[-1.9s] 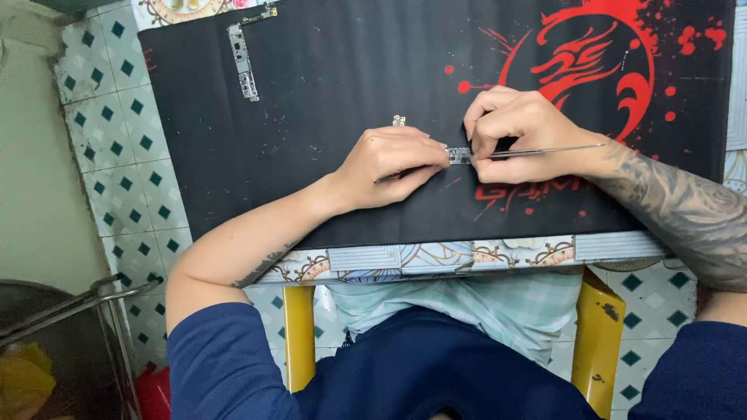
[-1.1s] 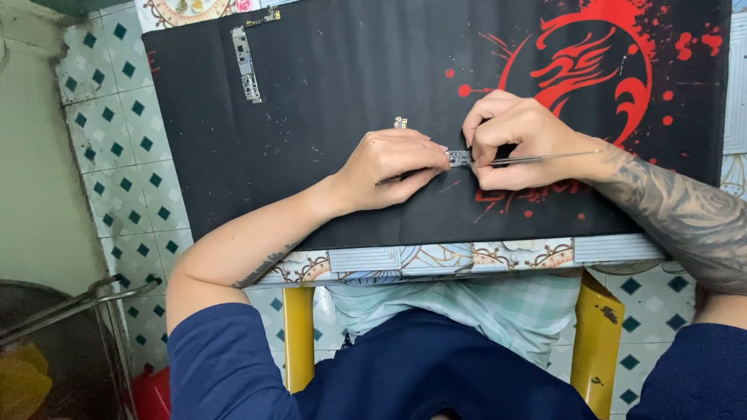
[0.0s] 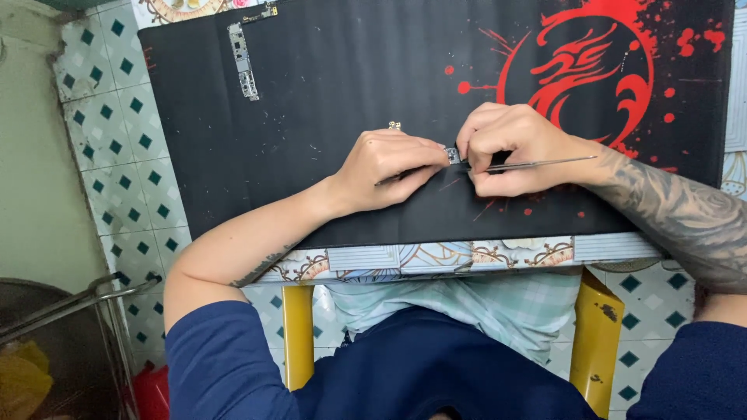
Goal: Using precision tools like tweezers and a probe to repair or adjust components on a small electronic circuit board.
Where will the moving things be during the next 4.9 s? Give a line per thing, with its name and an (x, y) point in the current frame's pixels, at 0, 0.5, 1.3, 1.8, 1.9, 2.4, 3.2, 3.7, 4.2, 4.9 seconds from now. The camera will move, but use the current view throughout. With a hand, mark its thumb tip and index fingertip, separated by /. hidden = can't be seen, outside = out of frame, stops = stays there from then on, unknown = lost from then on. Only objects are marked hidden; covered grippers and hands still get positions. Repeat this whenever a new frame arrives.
right hand: (467, 172)/(483, 182) (470, 164)/(494, 166) (469, 161)/(482, 170) (465, 162)/(481, 172) (466, 161)/(481, 171) (466, 171)/(489, 173) stops

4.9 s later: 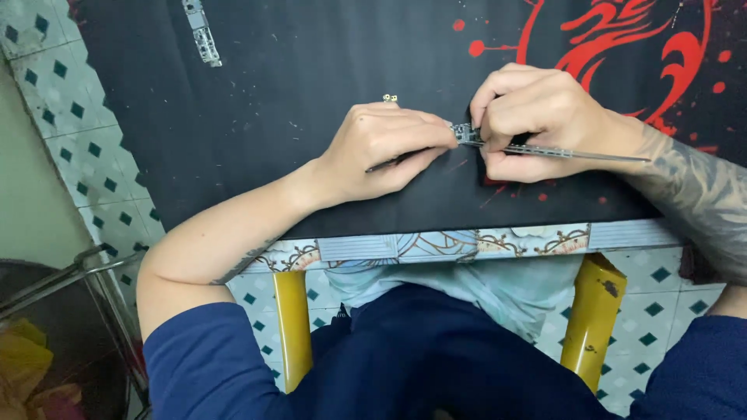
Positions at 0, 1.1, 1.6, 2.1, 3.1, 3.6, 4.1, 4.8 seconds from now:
metal tweezers with perforated handle: (557, 153) (554, 163) (556, 151) (566, 139) (564, 140) (578, 131) (567, 140) (568, 140)
right hand: (473, 151)/(505, 162) (471, 153)/(507, 164) (471, 153)/(500, 157) (481, 150)/(499, 149) (480, 144)/(498, 150) (485, 145)/(519, 145) (484, 152)/(510, 154) (484, 151)/(510, 152)

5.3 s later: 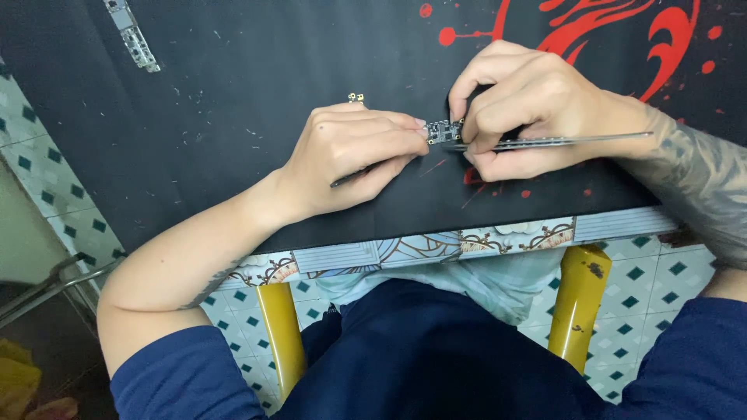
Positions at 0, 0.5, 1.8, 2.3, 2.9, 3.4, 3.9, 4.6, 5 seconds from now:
small L-shaped circuit board: (434, 133) (434, 133) (434, 140) (434, 139) (435, 139) (433, 143) (437, 161) (444, 161) (450, 149)
metal tweezers with perforated handle: (551, 141) (550, 139) (547, 144) (544, 151) (543, 151) (489, 118) (489, 119) (549, 48) (555, 30)
thin dark metal probe: (371, 168) (371, 169) (372, 167) (374, 165) (372, 166) (372, 170) (363, 184) (379, 179) (380, 170)
left hand: (411, 142)/(420, 155) (412, 144)/(422, 153) (415, 152)/(423, 158) (412, 152)/(431, 155) (411, 151)/(430, 156) (414, 155)/(424, 156) (412, 166)/(423, 171) (425, 165)/(434, 165) (425, 158)/(433, 155)
right hand: (461, 162)/(487, 161) (462, 157)/(490, 153) (458, 160)/(491, 160) (458, 154)/(483, 171) (458, 153)/(483, 168) (449, 158)/(433, 101) (454, 178)/(433, 112) (487, 33)/(488, 47) unknown

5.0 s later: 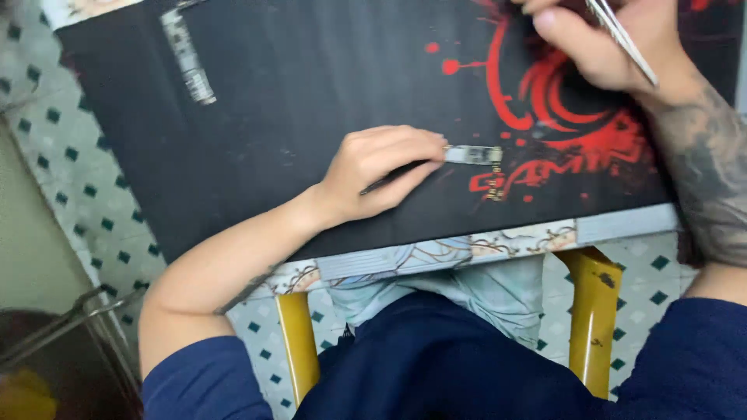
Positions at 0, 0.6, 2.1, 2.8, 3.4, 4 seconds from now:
metal tweezers with perforated handle: (535, 62) (541, 42) (557, 109) (559, 124) stops
thin dark metal probe: (397, 173) (398, 181) (394, 192) stops
left hand: (435, 162)/(441, 160) (441, 169)/(444, 172) (438, 171)/(448, 173) (441, 168)/(453, 171) stops

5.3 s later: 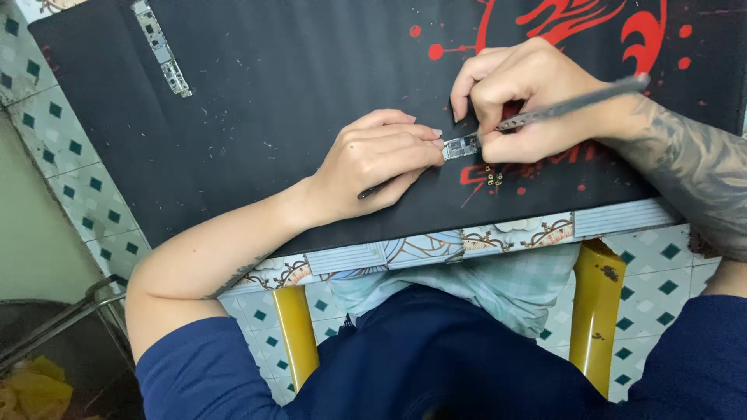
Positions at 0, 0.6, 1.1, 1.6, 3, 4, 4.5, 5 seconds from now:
small L-shaped circuit board: (448, 149) (448, 151) (451, 149) (451, 150) (424, 169) (443, 179) stops
metal tweezers with perforated handle: (554, 110) (548, 115) (548, 117) (553, 116) (495, 99) (534, 148) (534, 145) (548, 66)
thin dark metal probe: (375, 189) (374, 190) (376, 187) (374, 213) hidden (389, 191) stops
left hand: (423, 155)/(440, 159) (424, 156)/(440, 162) (428, 155)/(441, 160) (424, 177)/(443, 172) (442, 197)/(440, 198) (425, 170)/(432, 177) stops
right hand: (482, 137)/(501, 142) (477, 146)/(496, 148) (475, 141)/(493, 146) (474, 112)/(490, 122) (472, 157)/(443, 108) (459, 178)/(482, 175) (461, 175)/(488, 172) (495, 34)/(489, 43)

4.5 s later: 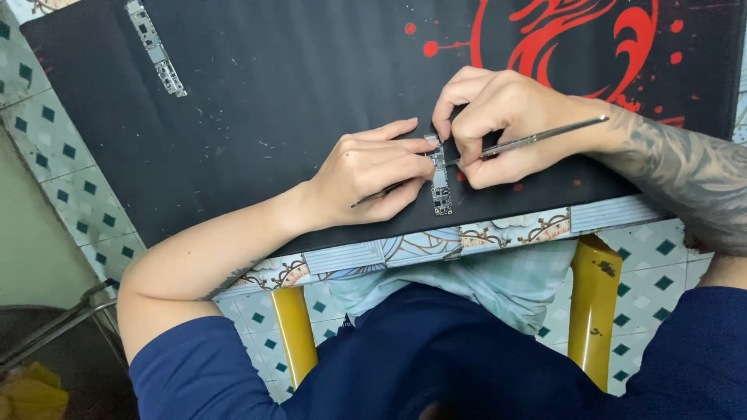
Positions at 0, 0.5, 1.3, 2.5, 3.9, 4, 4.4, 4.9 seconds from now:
metal tweezers with perforated handle: (529, 140) (542, 62) (528, 138) (525, 138) stops
right hand: (457, 172)/(484, 168) (489, 31)/(483, 40) (454, 169)/(478, 160) (450, 161)/(475, 158) stops

